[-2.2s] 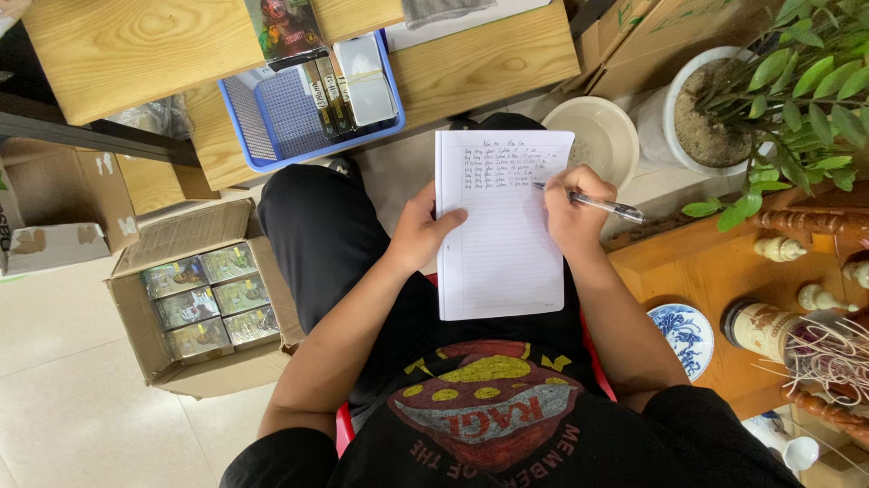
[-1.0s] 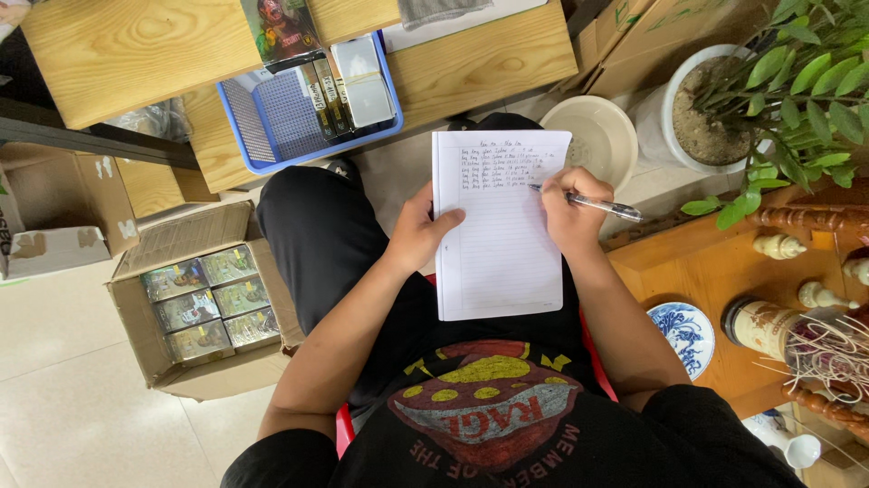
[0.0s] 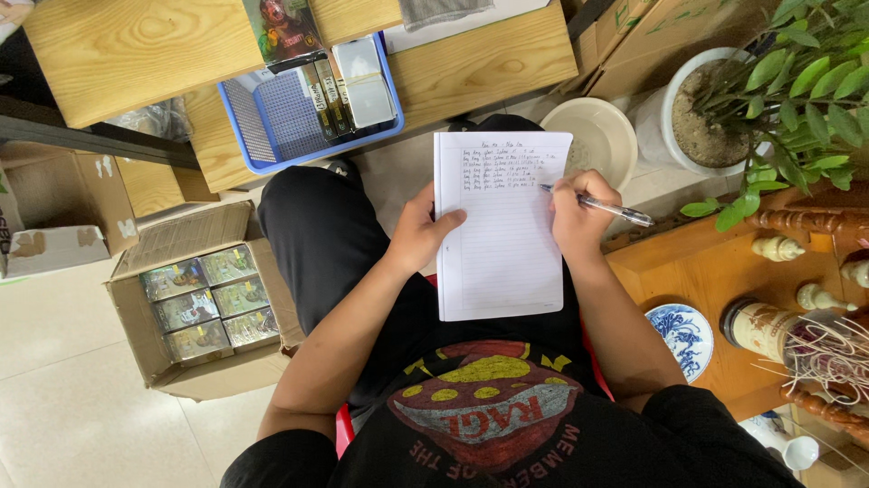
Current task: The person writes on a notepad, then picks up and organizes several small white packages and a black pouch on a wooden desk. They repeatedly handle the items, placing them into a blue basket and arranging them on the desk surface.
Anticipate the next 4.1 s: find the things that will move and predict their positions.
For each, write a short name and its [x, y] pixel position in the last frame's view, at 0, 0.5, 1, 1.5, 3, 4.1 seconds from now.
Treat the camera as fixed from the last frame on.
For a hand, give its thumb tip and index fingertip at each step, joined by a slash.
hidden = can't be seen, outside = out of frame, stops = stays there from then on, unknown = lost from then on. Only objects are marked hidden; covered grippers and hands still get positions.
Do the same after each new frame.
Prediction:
white lined notepad: [501, 226] [500, 228] [500, 228] [501, 227] [494, 226] outside
ballpoint pen: [600, 205] [596, 203] [595, 202] [595, 203] [568, 236] outside
left hand: [467, 212]/[468, 194] [467, 212]/[467, 195] [466, 213]/[467, 196] [468, 214]/[468, 195] [464, 215]/[468, 189] [440, 178]/[438, 155]
right hand: [562, 185]/[561, 204] [559, 183]/[559, 202] [561, 182]/[560, 201] [560, 181]/[559, 199] [546, 221]/[569, 225] outside

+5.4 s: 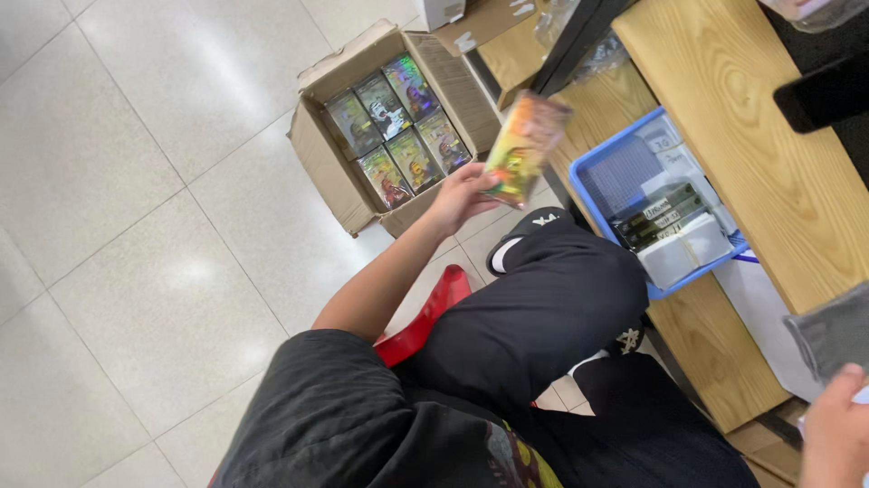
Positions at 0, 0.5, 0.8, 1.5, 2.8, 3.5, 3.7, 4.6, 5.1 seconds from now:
colorful holographic package: [524, 148] [367, 159] [350, 109] [351, 94] stops
left hand: [499, 188]/[496, 178] [375, 183]/[370, 188] [355, 129]/[349, 139] [379, 186]/[369, 171] outside [683, 290]/[687, 254] [678, 275]/[675, 225] [657, 266]/[664, 212] [677, 291]/[665, 266]
right hand: [855, 375]/[852, 414] [538, 328]/[548, 307] [529, 367]/[539, 343] [526, 367]/[533, 342] [701, 349]/[692, 335] [748, 347]/[741, 344] [759, 346]/[747, 341] [774, 350]/[760, 340] [740, 333]/[728, 326]

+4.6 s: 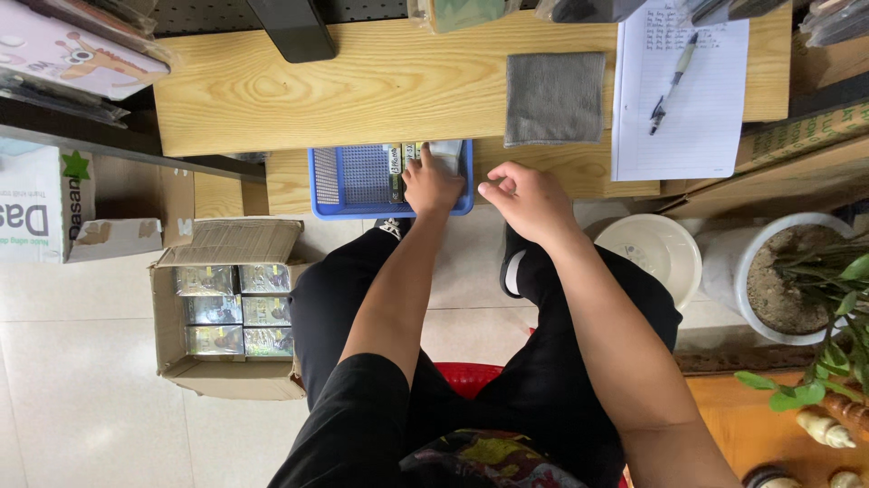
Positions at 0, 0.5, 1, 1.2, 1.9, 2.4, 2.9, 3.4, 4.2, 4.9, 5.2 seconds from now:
thin stack of white packets: hidden [457, 177] [459, 179] [450, 160] [446, 171] [461, 186] [467, 191] [349, 152] [433, 148] [488, 122] [502, 119]
stack of gray-white packets: hidden hidden hidden hidden hidden hidden hidden hidden [359, 129] [389, 132] [394, 130]
yellow rubber band: hidden hidden [448, 190] [459, 165] [451, 170] [502, 153] [554, 123] hidden hidden hidden hidden
yellow rubber band: hidden hidden hidden hidden hidden hidden hidden hidden [434, 146] [486, 119] [499, 117]
left hand: [460, 186]/[424, 152] [454, 198]/[446, 186] [439, 215]/[407, 169] [445, 164]/[438, 134] [468, 192]/[441, 138] [464, 211]/[456, 151] [473, 220]/[466, 162] [348, 149]/[338, 139] [404, 147]/[393, 113] [375, 128]/[377, 105] [374, 125]/[378, 102]
right hand: [483, 191]/[493, 186] [469, 198]/[489, 191] [473, 185]/[471, 168] [484, 165]/[479, 129] [493, 171]/[488, 174] [556, 153]/[551, 154] [563, 131]/[556, 136] [453, 114]/[452, 102] [457, 159]/[457, 141] [516, 128]/[513, 131] [528, 125]/[524, 129]

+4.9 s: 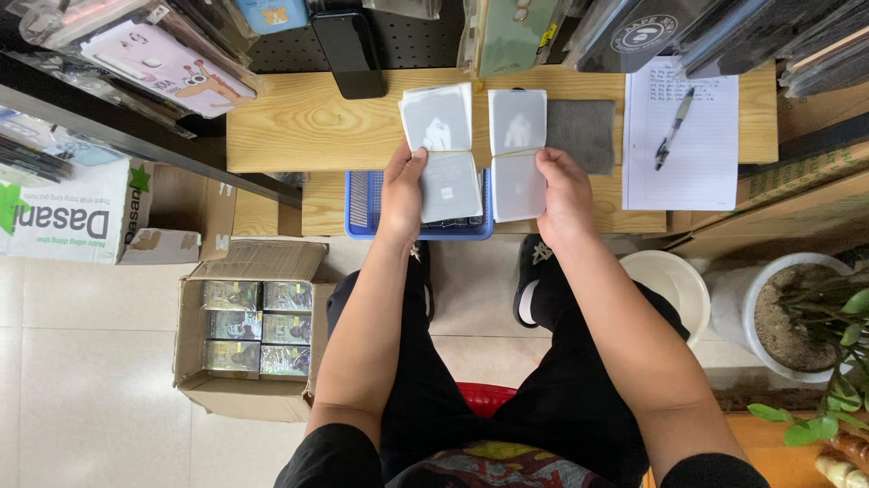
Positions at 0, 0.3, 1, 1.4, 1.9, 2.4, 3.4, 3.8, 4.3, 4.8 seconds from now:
thin stack of white packets: [517, 155] [531, 152] [573, 167] [547, 177] [524, 176] [508, 163] [517, 173] [510, 180] [523, 195] [475, 163]
stack of gray-white packets: [441, 153] [443, 153] [417, 131] stops
yellow rubber band: [516, 152] [528, 150] [571, 164] [544, 173] [522, 173] [507, 166] hidden hidden [569, 160] [565, 148]
yellow rubber band: [445, 150] [445, 150] [423, 127] stops
left hand: [423, 154]/[423, 136] [420, 152]/[423, 134] [414, 138]/[390, 115] [426, 142]/[393, 110] [445, 160]/[405, 115] [517, 191]/[488, 155] [510, 155]/[508, 162] [513, 170]/[511, 180] [519, 222]/[514, 207] [476, 198]/[479, 178]
right hand: [542, 160]/[539, 163] [553, 158]/[549, 161] [592, 175]/[591, 178] [571, 179]/[571, 181] [545, 178]/[547, 174] [518, 185]/[523, 170] [516, 190]/[517, 193] [507, 201]/[509, 196] [568, 155]/[567, 160] [560, 152]/[564, 158]

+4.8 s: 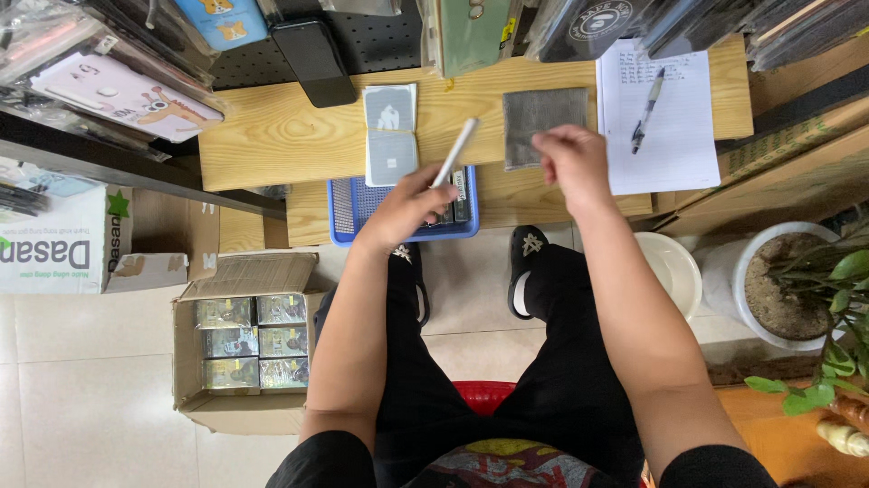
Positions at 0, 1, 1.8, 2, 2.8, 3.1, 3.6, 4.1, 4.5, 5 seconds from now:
thin stack of white packets: [448, 163] [367, 142] [369, 155] [382, 159] [385, 144] [385, 144] [385, 144] [385, 144] [378, 150] [426, 167]
stack of gray-white packets: [391, 134] [393, 136] [443, 143] [455, 147] [464, 150] [478, 152] [448, 168] [326, 135] [310, 147] [353, 152]
yellow rubber band: [538, 140] [431, 99] [431, 99] [431, 99] [431, 99] [431, 99] [431, 99] [431, 99] [431, 99] hidden
yellow rubber band: [391, 131] [396, 135] [446, 137] [458, 143] [463, 152] [472, 160] [547, 130] [502, 101] [471, 81] hidden
left hand: [454, 196]/[457, 176] [394, 168]/[359, 161] [365, 165]/[366, 160] [370, 173]/[360, 157] [466, 190]/[452, 168] [472, 200]/[459, 175] [424, 194]/[427, 168] [333, 167]/[325, 157] [328, 168]/[315, 161] [375, 175]/[356, 162]
right hand: [535, 143]/[540, 149] [411, 174]/[421, 164] [466, 191]/[468, 167] [476, 190]/[481, 168] [481, 170]/[480, 158] [495, 173]/[497, 177] [553, 140]/[548, 137] [467, 124]/[478, 109] [402, 178]/[413, 179] [460, 209]/[459, 201]

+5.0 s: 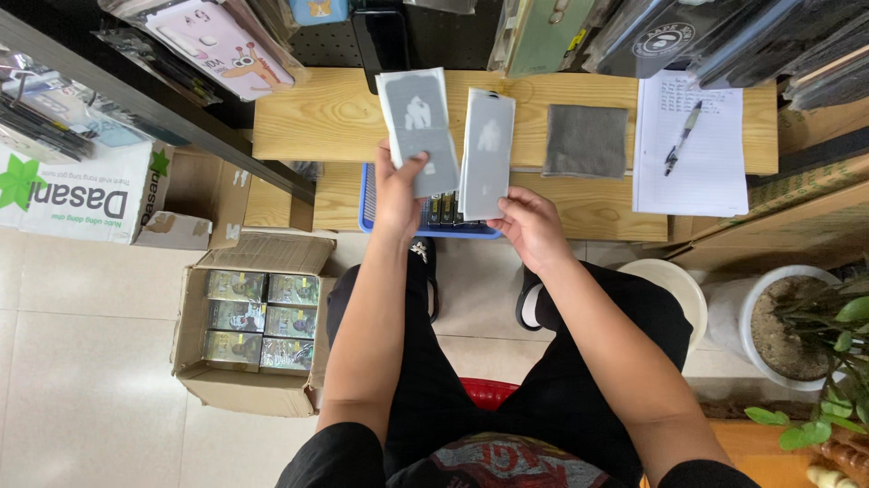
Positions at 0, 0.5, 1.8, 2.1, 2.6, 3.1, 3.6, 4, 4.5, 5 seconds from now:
thin stack of white packets: [486, 155] [504, 169] [571, 138] [600, 128] [558, 146] [571, 143] [582, 139] [566, 146] stops
stack of gray-white packets: [420, 133] [456, 150] [473, 152] [473, 151] [473, 158] [468, 153] [457, 148] [454, 151] [450, 147] [451, 145]
left hand: [423, 163]/[407, 149] [486, 205]/[473, 161] [497, 190]/[477, 148] [485, 190]/[467, 151] [494, 194]/[478, 146] [494, 188]/[476, 144] [470, 181]/[457, 145] [466, 176]/[455, 143] [473, 174]/[460, 139] [468, 160]/[465, 142]
right hand: [497, 206]/[496, 199] [506, 204]/[514, 197] [558, 169]/[561, 164] [591, 157]/[588, 155] [543, 176]/[541, 171] [551, 172]/[550, 167] [565, 167]/[566, 162] [550, 173]/[554, 164] [555, 170]/[560, 163] [556, 171]/[562, 162]

